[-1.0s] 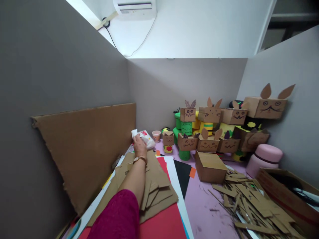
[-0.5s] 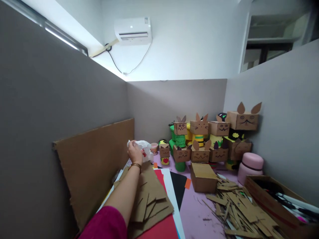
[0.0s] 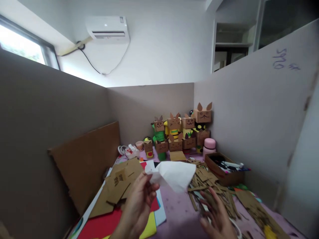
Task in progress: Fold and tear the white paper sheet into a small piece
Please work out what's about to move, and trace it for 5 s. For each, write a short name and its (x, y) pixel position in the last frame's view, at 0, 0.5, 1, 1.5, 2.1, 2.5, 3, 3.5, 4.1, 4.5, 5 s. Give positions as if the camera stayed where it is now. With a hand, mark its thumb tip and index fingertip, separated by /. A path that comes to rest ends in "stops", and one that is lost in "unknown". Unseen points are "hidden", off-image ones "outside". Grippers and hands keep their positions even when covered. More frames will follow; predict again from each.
white tissue sheet: (174, 175) (191, 231) (174, 210) (177, 218) (182, 194) (181, 200) (166, 199) (170, 195) (171, 196) (179, 187) (175, 198)
left hand: (152, 173)/(149, 173) (160, 233)/(146, 192) (159, 208)/(159, 196) (160, 194)/(153, 180) (150, 187)/(146, 176) (161, 189)/(163, 187) (162, 189)/(160, 181) (171, 199)/(168, 187) (158, 196)/(158, 183) unknown
right hand: (202, 215)/(207, 189) (191, 203)/(188, 202) (190, 204)/(186, 196) (188, 203)/(185, 191) (188, 183)/(189, 189) (185, 184)/(184, 186) (177, 202)/(179, 183) (179, 197)/(177, 198) (182, 191)/(182, 197) (188, 192)/(182, 191) (185, 191)/(178, 188)

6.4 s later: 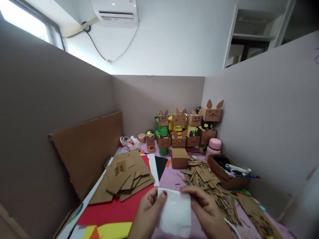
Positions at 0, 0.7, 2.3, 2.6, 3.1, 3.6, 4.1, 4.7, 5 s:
white tissue sheet: (175, 212) (178, 217) hidden (188, 204) (172, 208) (179, 217) (182, 211) (175, 193) (177, 194)
torn white tissue piece: hidden hidden (142, 220) (140, 222) (136, 226) stops
left hand: (169, 192)/(168, 198) (169, 195)/(170, 192) (144, 190)/(144, 214) (160, 196)/(153, 181) (174, 196)/(165, 208) (175, 199)/(171, 195) (187, 224)/(190, 226) (176, 200)/(178, 211) (176, 199)/(165, 181)
right hand: (187, 200)/(181, 197) (178, 198)/(179, 205) unknown

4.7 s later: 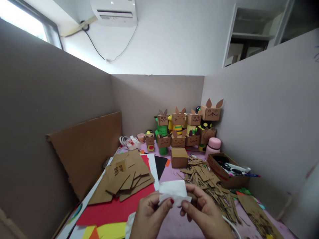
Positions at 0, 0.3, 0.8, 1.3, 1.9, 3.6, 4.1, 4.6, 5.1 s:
white tissue sheet: (174, 193) (177, 194) (178, 203) (182, 199) (182, 201) hidden hidden (233, 208) (180, 208)
torn white tissue piece: (130, 225) (130, 225) (130, 225) (130, 225) (130, 225) (130, 225) (130, 225) (146, 227) (167, 208)
left hand: (176, 199)/(177, 211) (175, 198)/(164, 180) (175, 201)/(177, 207) (184, 207)/(186, 210) (178, 201)/(178, 197) unknown
right hand: (181, 201)/(176, 192) (183, 198)/(182, 200) (185, 210)/(179, 196) (183, 202)/(183, 203) (187, 196)/(183, 192) unknown

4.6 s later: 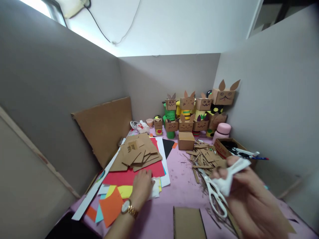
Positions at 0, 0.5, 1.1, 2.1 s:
white tissue sheet: (231, 176) (183, 175) (194, 168) (191, 172)
torn white tissue piece: (154, 188) (170, 172) (176, 180) (177, 178)
left hand: (152, 178)/(154, 175) (163, 165)/(162, 168) (166, 171)/(163, 178) (175, 178)/(179, 176)
right hand: (229, 171)/(228, 167) (175, 179)/(174, 175) (181, 174)/(183, 175) (181, 174)/(185, 182)

